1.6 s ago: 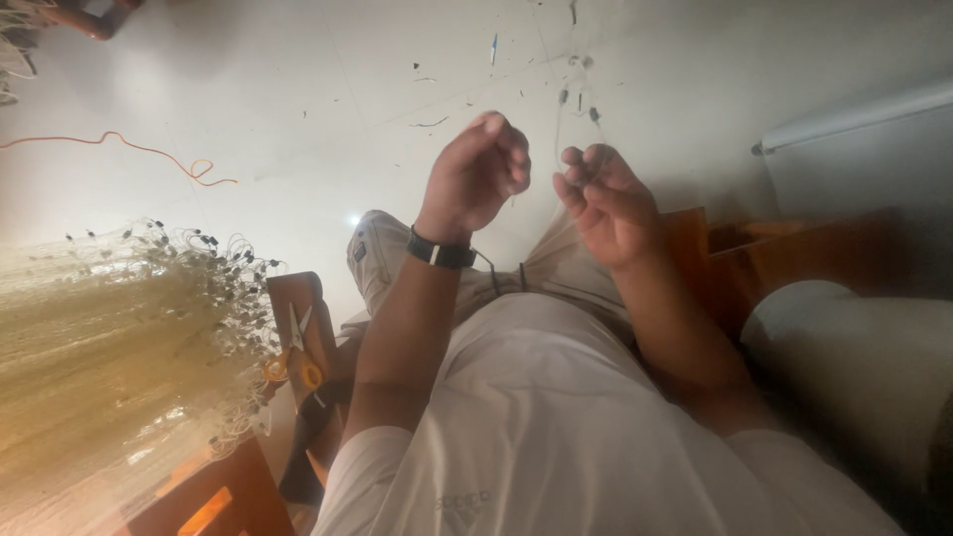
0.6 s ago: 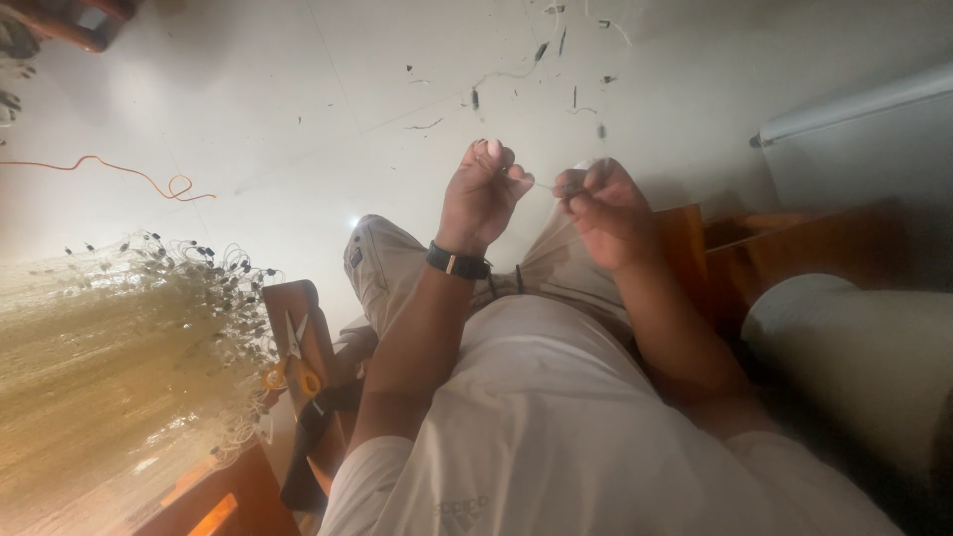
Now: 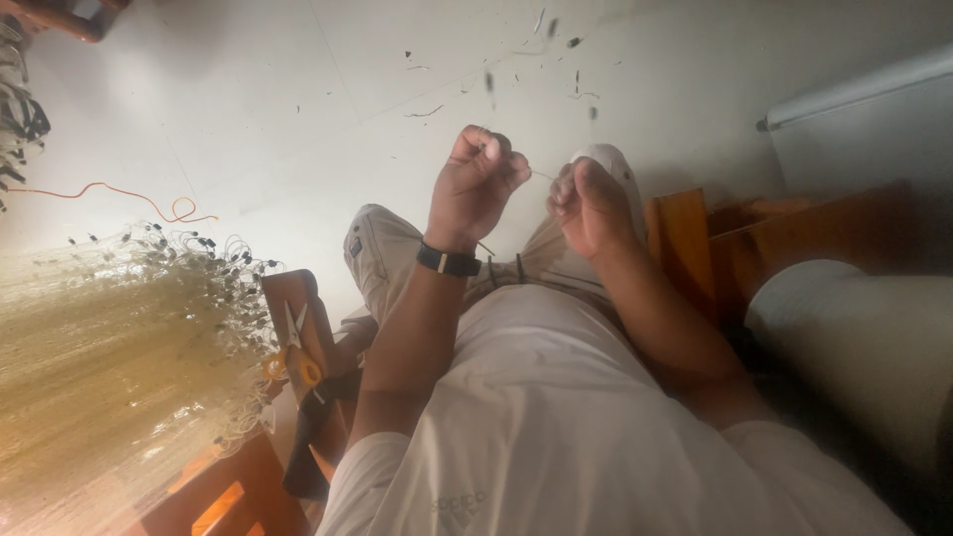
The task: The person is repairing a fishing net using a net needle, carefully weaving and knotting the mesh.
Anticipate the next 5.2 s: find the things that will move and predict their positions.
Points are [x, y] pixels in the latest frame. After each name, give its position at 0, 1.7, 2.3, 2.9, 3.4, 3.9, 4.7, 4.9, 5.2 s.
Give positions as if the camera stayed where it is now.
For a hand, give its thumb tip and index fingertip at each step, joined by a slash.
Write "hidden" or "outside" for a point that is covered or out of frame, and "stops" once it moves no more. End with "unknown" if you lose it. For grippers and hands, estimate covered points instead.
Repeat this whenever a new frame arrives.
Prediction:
fishing net line with small dark weights: [542, 174] [463, 174] [406, 129] [553, 172] [539, 103] [522, 204] [455, 167] [416, 193] [282, 220]
left hand: [497, 149]/[493, 148] [220, 382]/[187, 347] unknown

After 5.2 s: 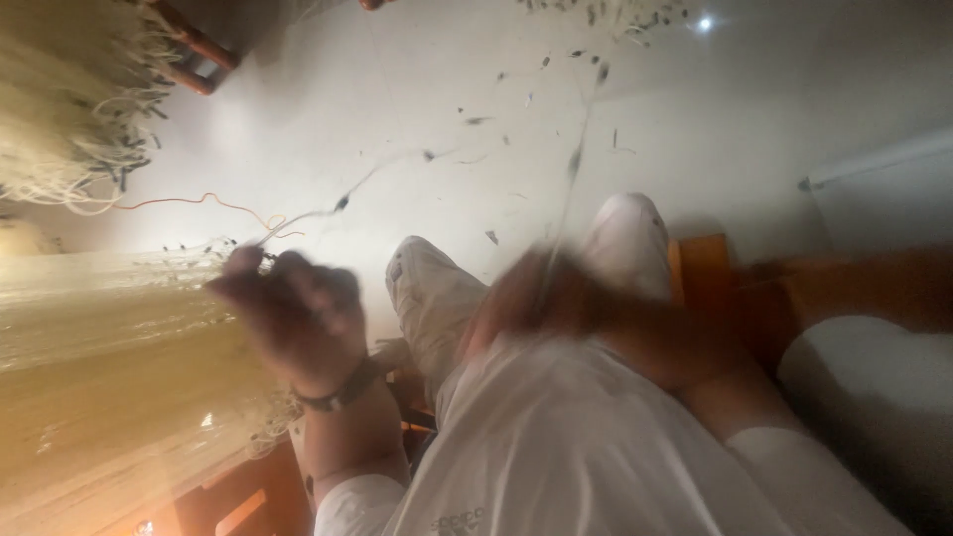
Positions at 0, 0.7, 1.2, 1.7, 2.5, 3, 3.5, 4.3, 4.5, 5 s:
fishing net line with small dark weights: [344, 203] [414, 237] [495, 156] [529, 145] [533, 167] [540, 177] [523, 167] [466, 204] [491, 156] [454, 197]
left hand: [212, 283]/[255, 268] [246, 250]/[211, 189] [408, 154]/[404, 152] [452, 140]/[438, 138] [470, 138]/[473, 108] [473, 163]/[477, 134] [458, 162]/[460, 137] [439, 304]/[480, 276] [299, 356]/[313, 334] [166, 193]/[171, 184]
right hand: [503, 315]/[491, 332] [596, 186]/[577, 168] [607, 142]/[603, 134] [628, 153]/[630, 151] [632, 151]/[618, 163] [602, 174]/[609, 179] [597, 186]/[593, 186] [591, 49]/[547, 65] unknown

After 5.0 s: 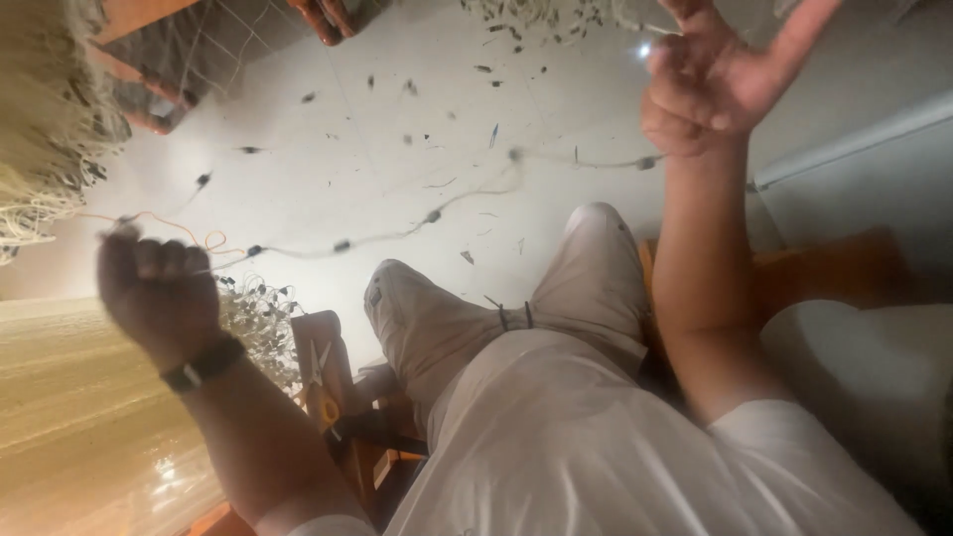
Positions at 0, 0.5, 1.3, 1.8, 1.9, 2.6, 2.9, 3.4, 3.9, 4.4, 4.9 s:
fishing net line with small dark weights: [432, 217] [580, 169] [651, 58] [707, 17] [703, 14] [622, 115] [611, 156] [645, 134] [594, 136] [541, 144] [596, 122]
left hand: [126, 235]/[131, 226] [336, 86]/[325, 95] outside [383, 141]/[384, 96] [462, 194]/[422, 147] [487, 70]/[497, 32] [501, 115]/[523, 105] [565, 163]/[565, 129] [463, 132]/[464, 132] [416, 127]/[420, 103] [507, 113]/[519, 90]
right hand: outside/[663, 3] [708, 49]/[664, 105] outside outside outside [836, 87]/[776, 58] [795, 122]/[733, 126] [774, 271]/[776, 240] [818, 160]/[809, 147] [661, 169]/[657, 171] [688, 99]/[679, 113]

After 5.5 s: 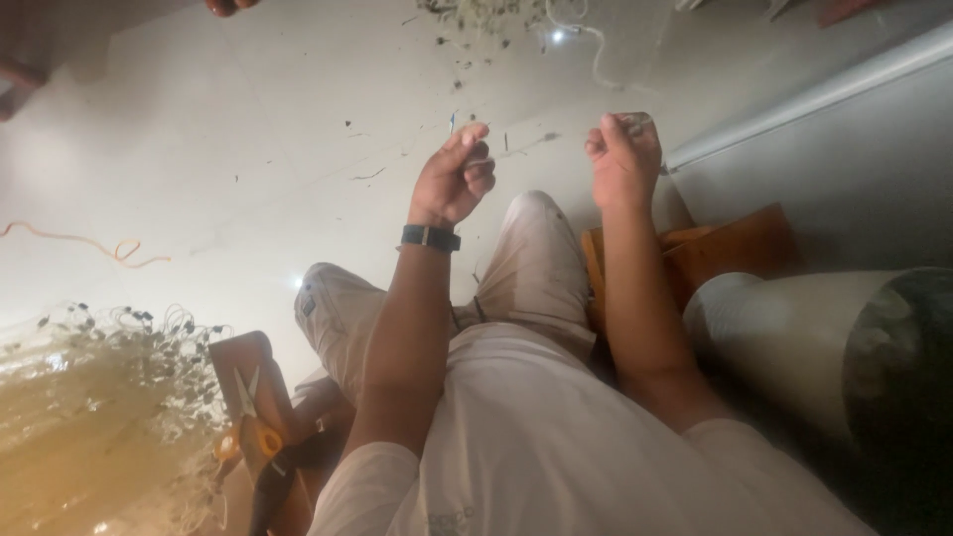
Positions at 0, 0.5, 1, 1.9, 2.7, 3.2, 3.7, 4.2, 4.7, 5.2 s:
fishing net line with small dark weights: [548, 137] [500, 142] [431, 192] [437, 198] [465, 209] [474, 221] [479, 226] [474, 212] [479, 197] [454, 180]
left hand: [468, 134]/[471, 141] [436, 176]/[432, 172] [418, 198]/[399, 219] [414, 200]/[398, 217] [422, 198]/[423, 204] [427, 218]/[428, 206] [431, 204]/[429, 211] [410, 208]/[407, 204] [443, 201]/[487, 197] [426, 223]/[437, 197]
right hand: [608, 120]/[622, 122] [590, 152]/[575, 178] [456, 127]/[424, 122] [459, 147]/[433, 151] [521, 170]/[518, 179] [515, 187]/[519, 187] [516, 202]/[524, 201] [539, 203]/[522, 188] [492, 198]/[490, 188] [491, 166]/[462, 161]

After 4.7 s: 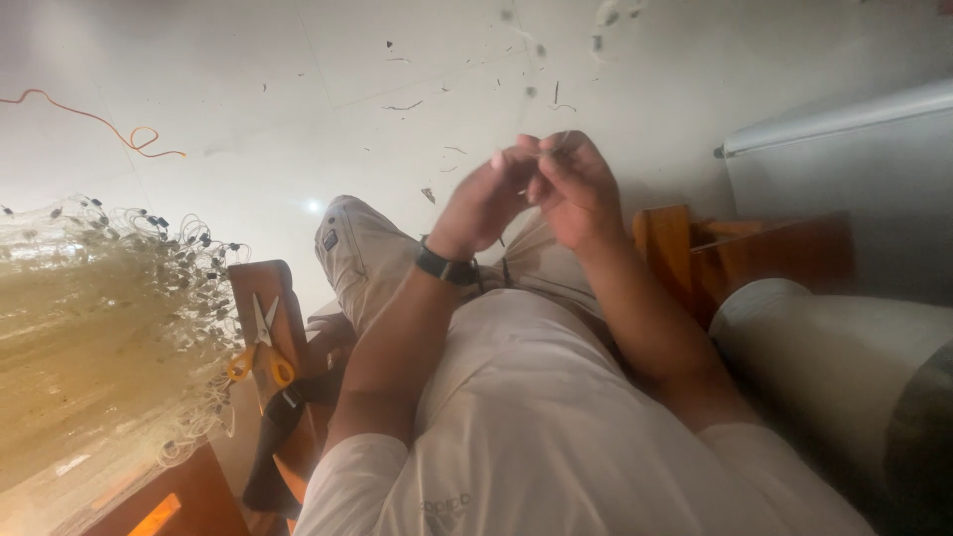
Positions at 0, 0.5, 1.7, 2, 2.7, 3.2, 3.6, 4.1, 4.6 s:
fishing net line with small dark weights: [539, 153] [521, 130] [511, 124] [521, 108] [526, 117] [655, 211] [621, 192] [594, 221] [589, 176]
left hand: [500, 152]/[548, 155] [484, 176]/[500, 148] [303, 122]/[324, 120] [366, 115]/[388, 127] [433, 78]/[456, 54] [648, 148]/[659, 158] [564, 157]/[567, 128] [523, 186]/[510, 170] [509, 155]/[508, 138]
right hand: [553, 156]/[552, 145] [564, 120]/[532, 109] [710, 139]/[714, 130] [690, 121]/[684, 127] [585, 171]/[539, 144] [701, 215]/[662, 191] [679, 209]/[670, 186] [670, 231]/[649, 216] [694, 194]/[677, 196]

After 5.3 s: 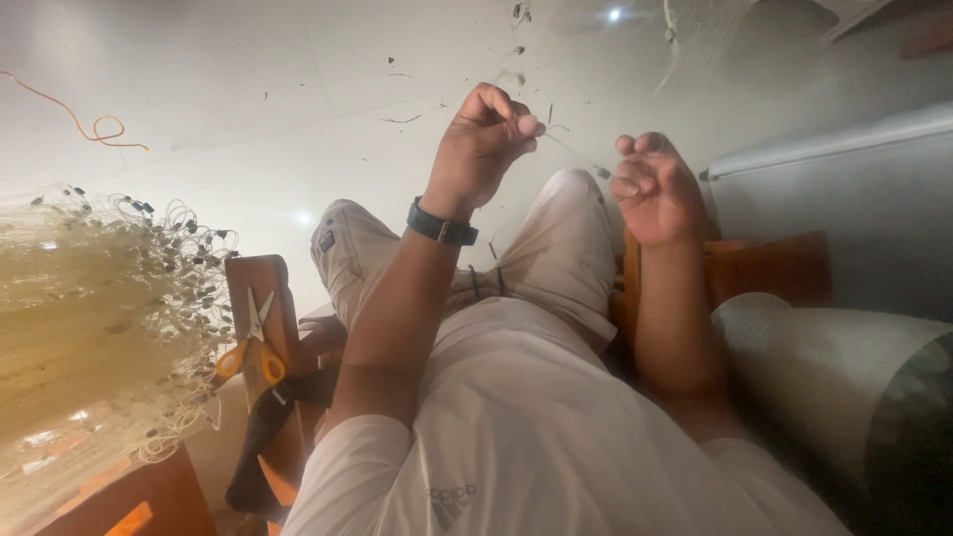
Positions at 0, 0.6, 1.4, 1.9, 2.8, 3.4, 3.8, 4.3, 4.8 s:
fishing net line with small dark weights: [581, 158] [575, 154] [637, 151] [607, 162] [442, 81] [620, 92] [547, 140] [527, 139] [521, 143]
left hand: [530, 126]/[508, 119] [506, 153]/[491, 131] [491, 128]/[504, 150] [562, 123]/[592, 125] [186, 101]/[207, 100] [559, 32]/[619, 30] [446, 95]/[490, 89] [440, 116]/[479, 127] [418, 107]/[460, 115]
right hand: [666, 166]/[643, 149] [656, 160]/[645, 164] [673, 182]/[659, 184] [659, 197]/[660, 190] outside [670, 79]/[625, 77] [627, 113]/[608, 112] [569, 90]/[517, 58] [559, 111]/[581, 84]

